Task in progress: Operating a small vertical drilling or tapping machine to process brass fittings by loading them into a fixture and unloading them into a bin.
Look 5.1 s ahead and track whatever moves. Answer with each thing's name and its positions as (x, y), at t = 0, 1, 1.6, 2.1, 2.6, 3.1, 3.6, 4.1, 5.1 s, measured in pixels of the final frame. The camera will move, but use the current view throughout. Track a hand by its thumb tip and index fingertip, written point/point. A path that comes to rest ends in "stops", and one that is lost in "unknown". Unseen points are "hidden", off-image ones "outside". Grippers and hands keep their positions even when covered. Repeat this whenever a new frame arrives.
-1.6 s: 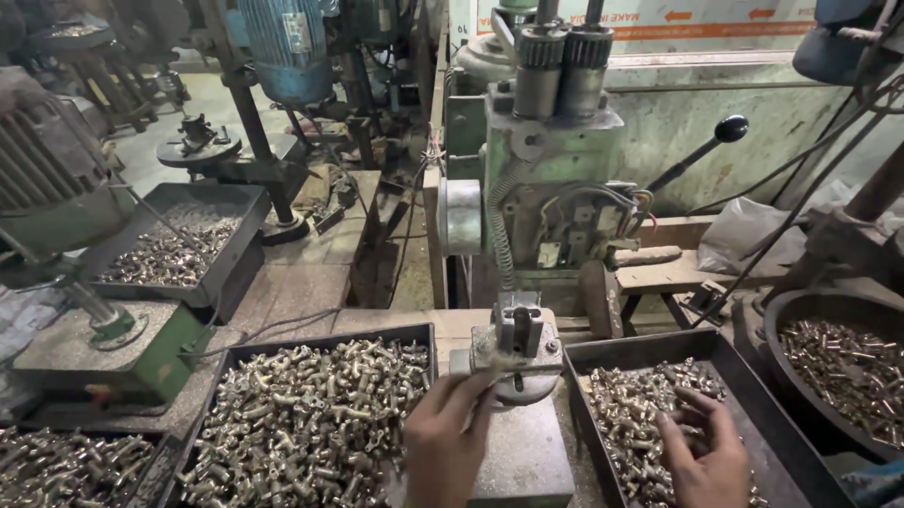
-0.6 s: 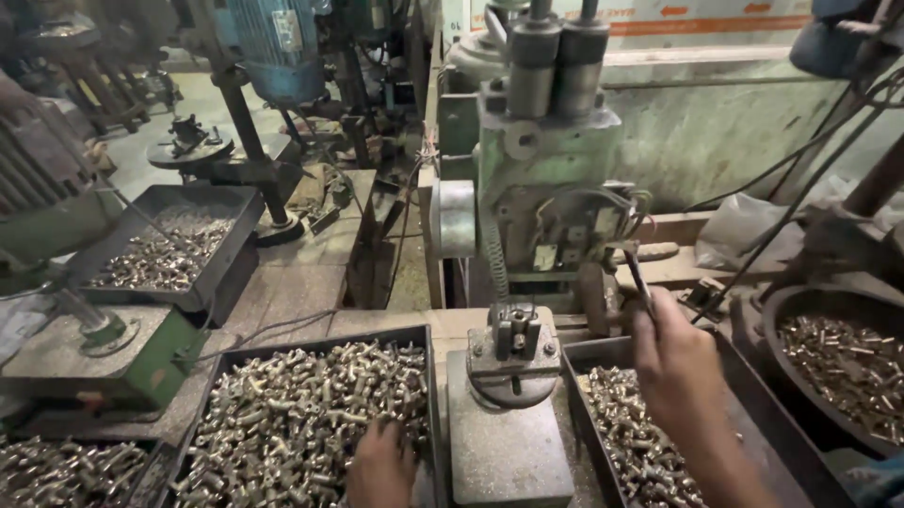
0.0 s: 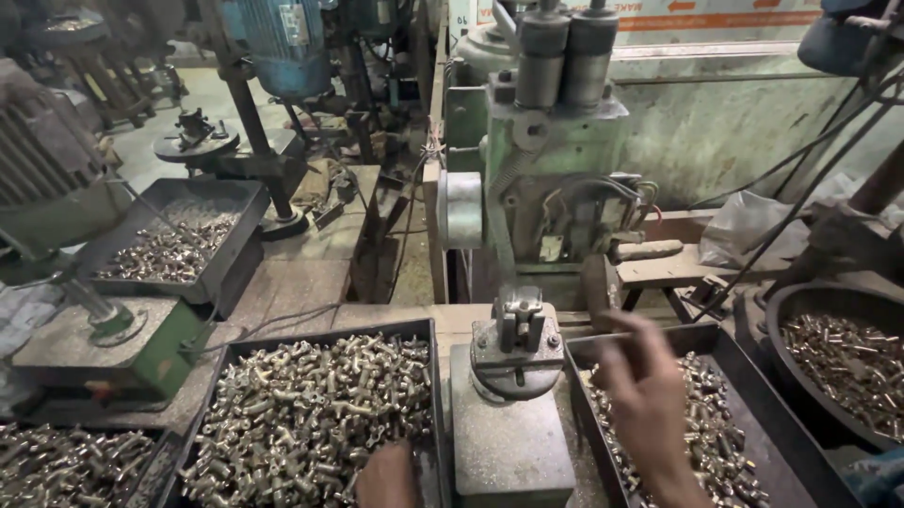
machine feed lever with black ball knob: (646, 251) (705, 153) (686, 190) (615, 273) (693, 154) (693, 154) (693, 154) (693, 154) (619, 279)
small brass fitting: hidden hidden hidden hidden hidden hidden (380, 426) (515, 319) (513, 331)
left hand: (407, 469)/(402, 458) (525, 339)/(522, 342) (510, 351)/(504, 359) (411, 477)/(408, 461) (395, 476)/(403, 472) (411, 457)/(416, 408) (388, 432)/(385, 416) (529, 355)/(520, 322) (365, 443)/(352, 410)
right hand: (606, 336)/(605, 314) (752, 157)/(777, 131) (699, 169)/(702, 186) (602, 278)/(612, 274) (531, 361)/(536, 320) (648, 392)/(677, 364) (645, 464)/(657, 439) (639, 458)/(643, 436) (613, 291)/(615, 289)

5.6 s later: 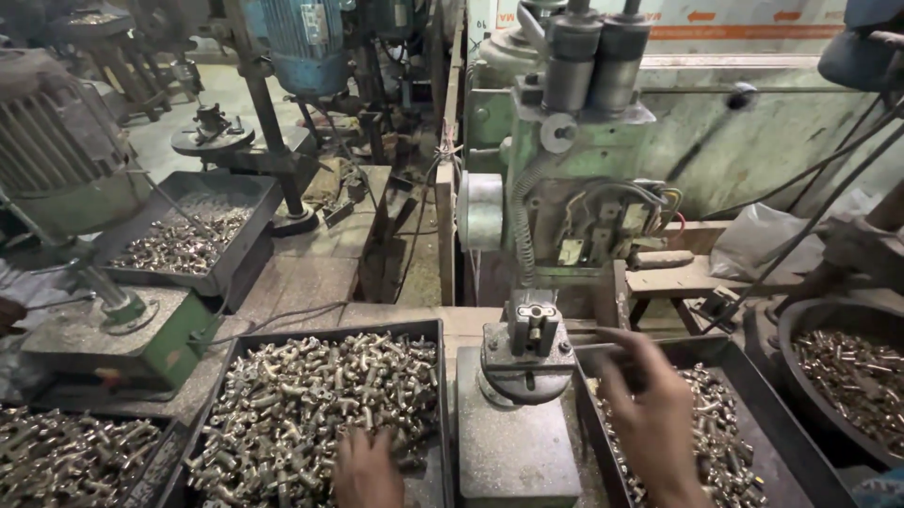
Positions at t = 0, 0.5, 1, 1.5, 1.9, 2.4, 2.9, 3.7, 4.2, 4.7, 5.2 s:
machine feed lever with black ball knob: (709, 134) (709, 134) (709, 134) (707, 287) (646, 281) (732, 157) (732, 157) (732, 157) (711, 172) (645, 275) (739, 158)
small brass fitting: hidden (394, 469) (550, 340) (546, 333) (546, 333) (539, 328) hidden hidden hidden hidden hidden
left hand: (383, 458)/(384, 425) (413, 471)/(399, 449) (557, 366)/(551, 331) (445, 430)/(440, 402) (416, 473)/(425, 442) (406, 468)/(411, 458) (410, 463)/(410, 446) (555, 365)/(549, 312) (446, 408)/(440, 393) (403, 467)/(403, 457) (390, 471)/(392, 463)
right hand: (608, 353)/(612, 327) (611, 375)/(628, 342) (794, 244)/(835, 213) (721, 296)/(709, 280) (633, 279)/(638, 276) (543, 357)/(547, 314) (612, 467)/(643, 424) (625, 459)/(628, 438) (722, 160)/(730, 192) (626, 276)/(649, 259) (546, 355)/(554, 317)

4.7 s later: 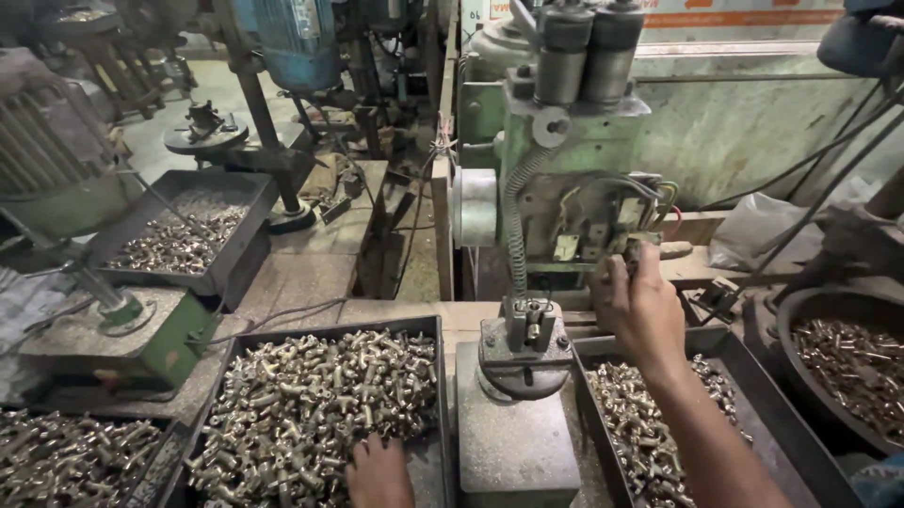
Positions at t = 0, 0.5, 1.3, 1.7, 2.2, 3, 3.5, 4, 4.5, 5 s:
machine feed lever with black ball knob: (633, 262) (724, 142) (724, 142) (724, 142) (724, 142) (634, 261) (721, 141) stops
small brass fitting: hidden hidden (384, 411) (532, 325) (532, 309) (532, 318) (525, 321) hidden hidden hidden
small brass fitting: hidden hidden hidden hidden hidden hidden hidden (402, 437) (528, 327) (532, 313)
left hand: (397, 461)/(396, 451) (384, 465)/(386, 457) (370, 399)/(388, 408) (547, 348)/(537, 317) (537, 365)/(530, 310) (408, 452)/(414, 431) (409, 455)/(418, 441) (406, 433)/(399, 432) (524, 342)/(517, 342) (539, 327)/(529, 343)
right hand: (614, 265)/(637, 246) (535, 347)/(542, 308) (627, 461)/(647, 430) (632, 450)/(637, 427) (788, 125)/(784, 117) (622, 266)/(625, 263) (528, 338)/(530, 302) (668, 446)/(693, 426) (660, 419)/(665, 401) (775, 104)/(794, 92)

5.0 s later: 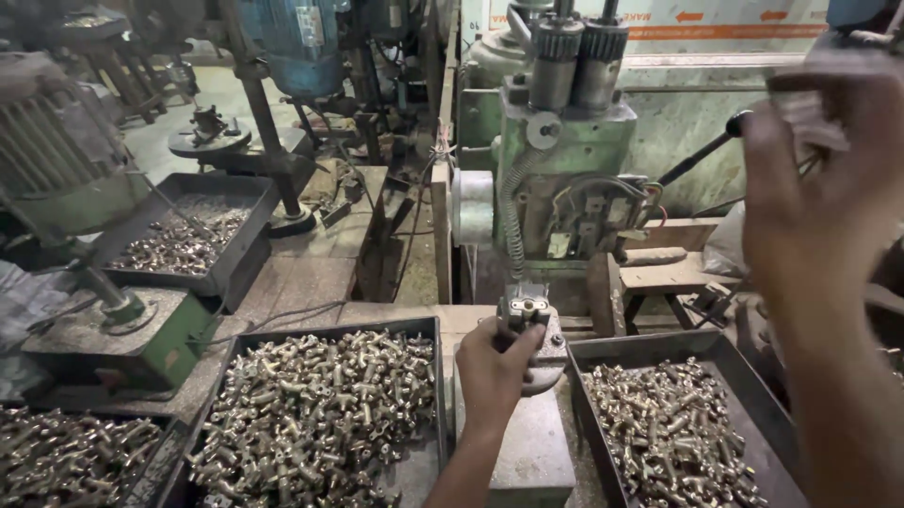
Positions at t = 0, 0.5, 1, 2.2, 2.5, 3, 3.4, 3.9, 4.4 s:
machine feed lever with black ball knob: (706, 150) (632, 274) (644, 284) (710, 147) (694, 174) (624, 269) (658, 217) (706, 144) (706, 144)
left hand: (534, 327)/(524, 343) (412, 446)/(400, 430) (397, 459)/(396, 448) (532, 343)/(523, 329) (510, 368)/(502, 342) (396, 469)/(399, 451) (390, 466)/(389, 462) (403, 454)/(391, 444) (423, 381)/(422, 369)
right hand: (747, 116)/(764, 105) (629, 297)/(626, 279) (623, 301)/(616, 288) (758, 196)/(797, 178) (725, 137)/(703, 139) (614, 274)/(617, 269) (625, 322)/(626, 297) (542, 349)/(557, 314) (654, 407)/(677, 386)

